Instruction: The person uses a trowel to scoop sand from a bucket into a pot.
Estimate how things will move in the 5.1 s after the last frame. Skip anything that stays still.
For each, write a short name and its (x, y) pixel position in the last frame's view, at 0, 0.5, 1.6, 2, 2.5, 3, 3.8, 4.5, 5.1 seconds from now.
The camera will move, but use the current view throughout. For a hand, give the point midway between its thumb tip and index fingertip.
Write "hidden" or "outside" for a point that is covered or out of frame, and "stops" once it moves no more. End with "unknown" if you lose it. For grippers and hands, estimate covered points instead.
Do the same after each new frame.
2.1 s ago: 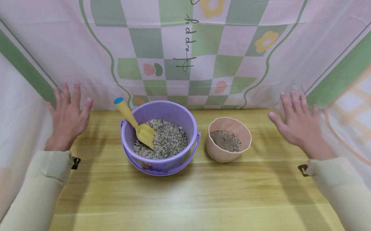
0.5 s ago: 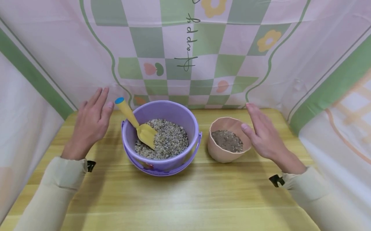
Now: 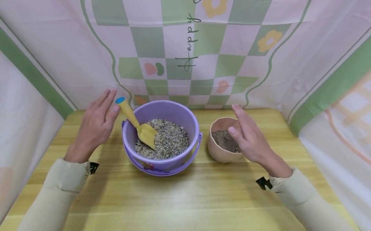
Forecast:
yellow toy trowel with blue end: (138, 127) (138, 127) (138, 127) (140, 126) (139, 126) (138, 129) (138, 130) (140, 131) (145, 134)
left hand: (125, 98) (132, 102) (139, 107) (144, 111) (142, 114) (145, 119) (143, 125) (147, 128) (152, 131)
right hand: (238, 116) (220, 121) (198, 127) stops

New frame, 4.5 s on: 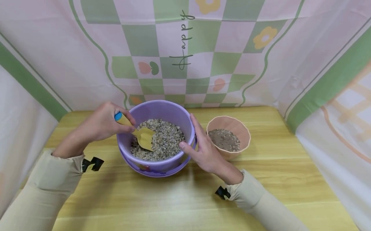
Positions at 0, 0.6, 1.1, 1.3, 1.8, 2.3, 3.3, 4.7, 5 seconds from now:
yellow toy trowel with blue end: (135, 132) (140, 135) (140, 135) (140, 136) (144, 135) (145, 135) (147, 134) (153, 129) (151, 128)
left hand: (142, 129) (147, 132) (147, 133) (147, 133) (150, 133) (151, 132) (153, 130) (152, 122) (149, 122)

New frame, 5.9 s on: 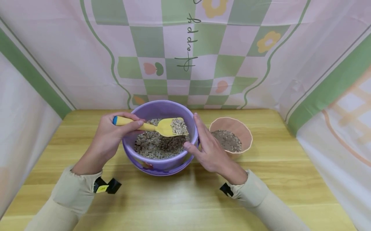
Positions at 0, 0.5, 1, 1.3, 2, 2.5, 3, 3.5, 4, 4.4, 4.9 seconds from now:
yellow toy trowel with blue end: (153, 127) (151, 126) (157, 123) (164, 120) (182, 112) (193, 114) (201, 117) (209, 121) stops
left hand: (150, 122) (144, 121) (148, 117) (156, 114) (177, 105) (190, 105) (202, 108) (213, 113) (215, 113) stops
right hand: (198, 128) (200, 129) (216, 126) (228, 127) (242, 133) (243, 135) stops

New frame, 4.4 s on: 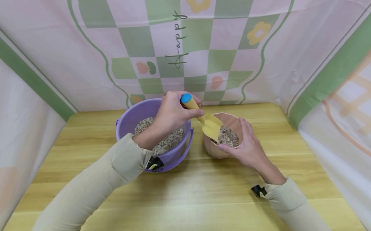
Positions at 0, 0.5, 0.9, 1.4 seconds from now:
yellow toy trowel with blue end: (202, 119) (200, 118) (194, 113) (172, 109)
left hand: (209, 110) (207, 108) (199, 103) (172, 95)

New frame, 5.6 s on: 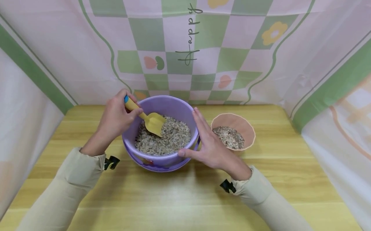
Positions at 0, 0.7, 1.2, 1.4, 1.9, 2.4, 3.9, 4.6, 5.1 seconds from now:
yellow toy trowel with blue end: (144, 116) (148, 118) (150, 119) (154, 120) (155, 121) (158, 122) (157, 122) (153, 120) (148, 119)
left hand: (146, 107) (150, 108) (152, 108) (156, 109) (155, 108) (156, 109) (150, 108) (145, 107) (138, 106)

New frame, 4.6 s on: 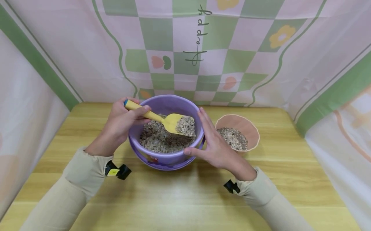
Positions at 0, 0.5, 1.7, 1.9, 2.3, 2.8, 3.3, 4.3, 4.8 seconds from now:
yellow toy trowel with blue end: (160, 119) (155, 117) (159, 112) (161, 112) (168, 110) (177, 111) (188, 113) (202, 115) (207, 117)
left hand: (152, 106) (146, 105) (146, 97) (148, 97) (157, 95) (168, 95) (181, 97) (203, 99) (211, 101)

